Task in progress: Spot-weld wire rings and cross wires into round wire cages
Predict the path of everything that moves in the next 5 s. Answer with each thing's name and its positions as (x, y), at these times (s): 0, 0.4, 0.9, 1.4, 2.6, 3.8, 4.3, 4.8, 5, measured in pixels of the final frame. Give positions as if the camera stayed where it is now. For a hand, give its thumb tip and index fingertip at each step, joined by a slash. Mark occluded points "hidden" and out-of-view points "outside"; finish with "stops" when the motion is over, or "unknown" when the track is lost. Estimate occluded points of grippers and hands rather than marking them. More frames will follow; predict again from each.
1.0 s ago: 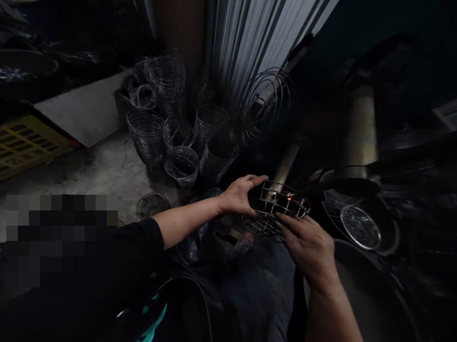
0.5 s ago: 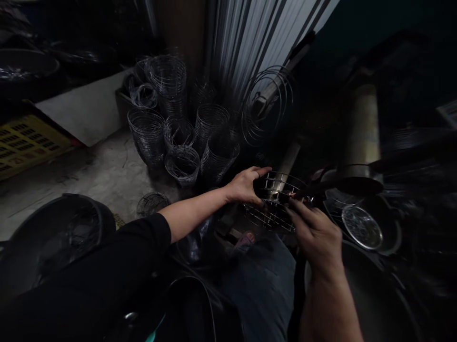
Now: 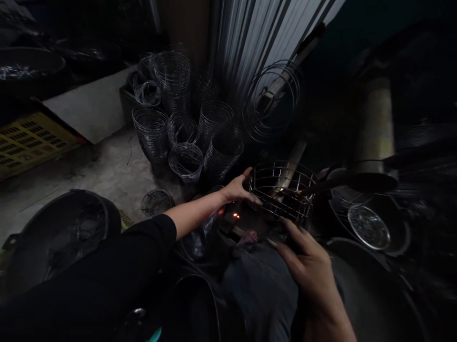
round wire cage: (282, 193) (263, 227) (281, 217) (285, 208) (286, 201) (284, 198) (282, 194) (265, 226) (260, 236)
left hand: (262, 203)/(256, 167) (251, 238)/(259, 189) (267, 231)/(274, 184) (274, 218)/(277, 175) (280, 203)/(282, 164) (284, 200)/(280, 163) (264, 212)/(253, 169) (244, 231)/(250, 190) (243, 242)/(252, 200)
right hand: (276, 238)/(279, 218) (258, 239)/(251, 237) (282, 236)/(273, 227) (287, 218)/(281, 212) (275, 237)/(274, 228) (245, 247)/(244, 239) (252, 273)/(254, 256) (255, 297)/(250, 278) (255, 261)/(249, 253)

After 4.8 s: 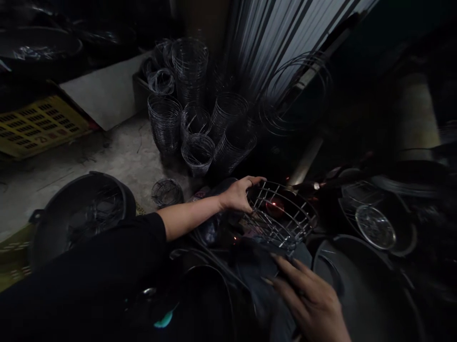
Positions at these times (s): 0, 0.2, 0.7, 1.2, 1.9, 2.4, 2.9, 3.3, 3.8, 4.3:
round wire cage: (281, 215) (279, 222) (289, 216) (302, 197) (301, 189) (299, 188) (297, 189) (297, 188) (277, 211) (287, 214)
left hand: (260, 218)/(266, 180) (259, 227)/(270, 189) (270, 220)/(280, 184) (283, 201)/(290, 168) (289, 190)/(291, 156) (283, 191)/(273, 164) (286, 193)/(272, 164) (278, 201)/(266, 165) (255, 221)/(268, 179) (269, 221)/(281, 183)
right hand: (275, 273)/(269, 258) (276, 242)/(268, 237) (289, 231)/(279, 222) (305, 205)/(297, 200) (325, 204)/(329, 191) (285, 225)/(288, 210) (269, 231)/(270, 215) (268, 241)/(265, 231) (273, 237)/(268, 235) (291, 233)/(282, 221)

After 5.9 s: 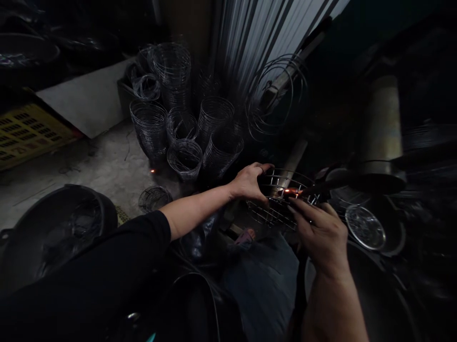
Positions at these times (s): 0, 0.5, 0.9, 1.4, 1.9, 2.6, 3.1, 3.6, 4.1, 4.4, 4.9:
round wire cage: (284, 199) (282, 191) (259, 221) (257, 231) (264, 240) (285, 216) (290, 207) (290, 199) (285, 194) (279, 197) (272, 222)
left hand: (269, 205)/(274, 167) (266, 202)/(261, 163) (247, 232)/(255, 185) (246, 239)/(256, 191) (250, 246)/(261, 201) (272, 226)/(278, 184) (277, 218)/(282, 176) (282, 206)/(284, 168) (281, 201)/(280, 154) (257, 205)/(255, 174) (258, 238)/(267, 192)
right hand: (295, 206)/(290, 198) (278, 235)/(284, 216) (251, 263)/(240, 246) (234, 269)/(219, 258) (259, 251)/(254, 244) (283, 231)/(272, 223) (288, 221)/(279, 214) (292, 206)/(285, 201) (283, 233)/(288, 217) (264, 249)/(262, 234) (266, 239)/(260, 225)

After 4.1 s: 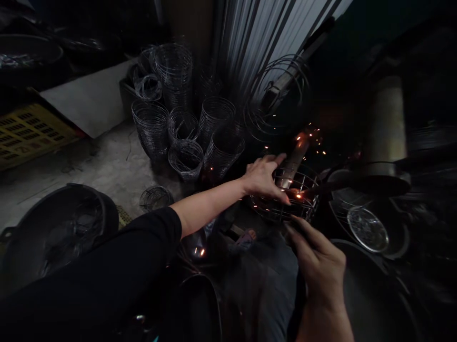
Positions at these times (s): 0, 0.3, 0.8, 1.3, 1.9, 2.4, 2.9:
round wire cage: (287, 196) (282, 198) (274, 219) (286, 213) (290, 203) (293, 196) (289, 195)
left hand: (282, 203)/(282, 156) (259, 206)/(256, 175) (259, 239)/(268, 193) (274, 225)/(280, 184) (277, 211)/(285, 174) (283, 198)/(288, 165) (278, 164)/(288, 165)
right hand: (284, 235)/(289, 219) (265, 251)/(264, 236) (268, 241)/(261, 227) (288, 233)/(276, 221) (295, 214)/(285, 208) (322, 219)/(332, 211) (319, 181)/(315, 182)

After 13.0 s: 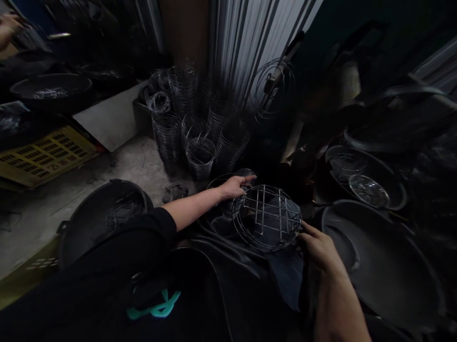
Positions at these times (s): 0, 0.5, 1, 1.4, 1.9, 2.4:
left hand: (244, 196)/(255, 177) (232, 216)/(252, 183) (232, 212)/(250, 181) (247, 191)/(259, 174) (245, 194)/(258, 176) (243, 196)/(260, 179)
right hand: (296, 233)/(293, 219) (285, 243)/(294, 220) (283, 241)/(290, 219) (291, 230)/(296, 217) stops

